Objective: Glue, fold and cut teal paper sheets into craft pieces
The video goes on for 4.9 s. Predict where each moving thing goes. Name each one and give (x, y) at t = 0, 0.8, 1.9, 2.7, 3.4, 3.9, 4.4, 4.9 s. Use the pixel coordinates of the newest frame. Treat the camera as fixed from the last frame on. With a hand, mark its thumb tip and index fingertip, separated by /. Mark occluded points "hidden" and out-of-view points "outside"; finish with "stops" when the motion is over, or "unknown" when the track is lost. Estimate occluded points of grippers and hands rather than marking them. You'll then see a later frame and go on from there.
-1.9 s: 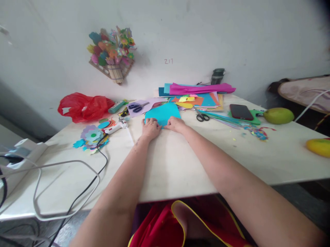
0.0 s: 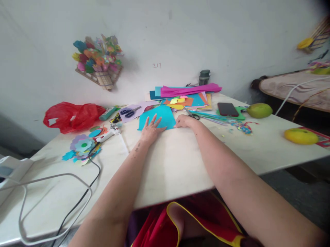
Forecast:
left hand: (157, 130)/(166, 128) (173, 133)/(173, 127) (159, 134)/(160, 131) (145, 129)/(144, 130) (147, 132)/(145, 132) (147, 133)/(145, 135) stops
right hand: (174, 128)/(178, 128) (174, 127)/(181, 118) (175, 126)/(180, 118) (159, 129)/(157, 129) (155, 131)/(157, 131) (153, 132)/(157, 131) stops

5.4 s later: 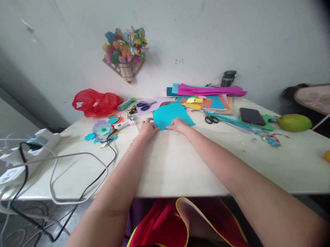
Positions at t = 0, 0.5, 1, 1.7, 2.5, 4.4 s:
left hand: (159, 128)/(156, 130) (160, 129)/(154, 131) (159, 125)/(155, 121) (161, 127)/(154, 122) (160, 127)/(153, 124) (151, 117)/(144, 113)
right hand: (165, 128)/(171, 127) (162, 128)/(170, 126) (162, 128)/(171, 124) (172, 128)/(173, 127) (187, 119)/(192, 117) (185, 111)/(189, 116)

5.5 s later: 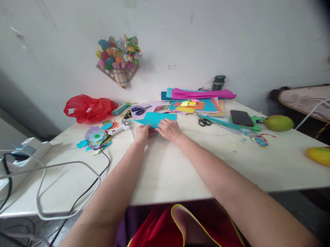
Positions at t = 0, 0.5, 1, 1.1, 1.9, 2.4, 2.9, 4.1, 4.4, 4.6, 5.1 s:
teal paper sheet: (157, 119) (156, 121) (168, 125) (169, 125) (169, 124) (170, 124) (168, 124) (160, 121) (155, 121) (160, 122) (169, 129)
left hand: (151, 125)/(150, 125) (144, 123)/(143, 124) (155, 125)/(153, 126) (156, 125)/(155, 126) (157, 125)/(157, 126) (157, 126)/(157, 127) (156, 125)/(154, 125) (153, 126)/(152, 126) (148, 124)/(146, 122) (149, 124)/(148, 120) (155, 128)/(155, 124)
right hand: (157, 128)/(159, 128) (175, 114)/(177, 122) (209, 115)/(211, 113) (220, 117)/(220, 115) (226, 119)/(225, 117) (226, 117)/(223, 116) (225, 117)/(222, 115) (161, 136)/(161, 136) (167, 120)/(170, 121) (181, 112)/(180, 116) (183, 122)/(181, 118)

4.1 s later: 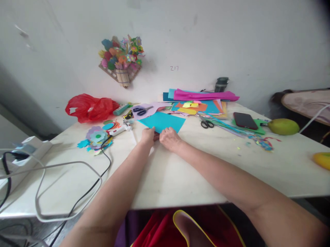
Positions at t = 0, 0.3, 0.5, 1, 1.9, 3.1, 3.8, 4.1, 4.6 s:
teal paper sheet: (162, 122) (157, 122) (163, 123) (173, 130) (175, 127) (173, 127) stops
left hand: (155, 127)/(154, 127) (150, 125)/(148, 123) (151, 125)/(150, 121) (157, 129)/(157, 126) (157, 133)/(154, 132) (155, 133)/(153, 131) (156, 133)/(154, 131) (157, 133)/(153, 131) (152, 129)/(147, 129)
right hand: (163, 137)/(162, 137) (169, 121)/(173, 123) (184, 113)/(183, 117) (186, 124)/(183, 120) (185, 122)/(184, 117) (186, 124)/(184, 120) (187, 124)/(185, 122) (180, 124)/(180, 121) (160, 139)/(159, 133)

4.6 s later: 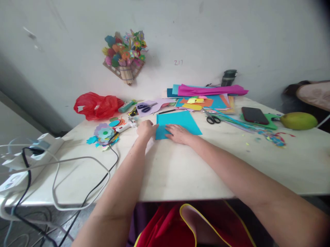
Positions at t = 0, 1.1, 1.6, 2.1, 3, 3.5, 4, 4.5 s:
white hot glue gun: (128, 125) (131, 123) (134, 119) (141, 123) (164, 106) (180, 104) (185, 93) (176, 110)
left hand: (157, 125)/(152, 126) (131, 126)/(129, 126) (132, 120)/(132, 119) (138, 131)/(136, 129) (163, 116)/(161, 115) (165, 117)/(164, 119) (157, 120)/(156, 121) (158, 126)/(156, 125)
right hand: (165, 135)/(164, 129) (165, 134)/(165, 128) (165, 133)/(165, 128) (165, 133)/(164, 129) (165, 112)/(161, 113) (175, 111)/(176, 110) (178, 99)/(179, 101) (170, 114)/(172, 114)

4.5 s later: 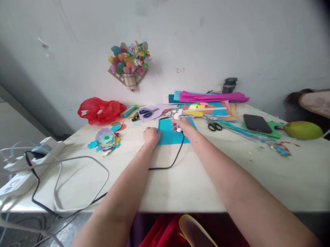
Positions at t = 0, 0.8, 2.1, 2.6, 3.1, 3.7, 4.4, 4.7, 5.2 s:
teal paper sheet: (176, 132) (177, 139) stops

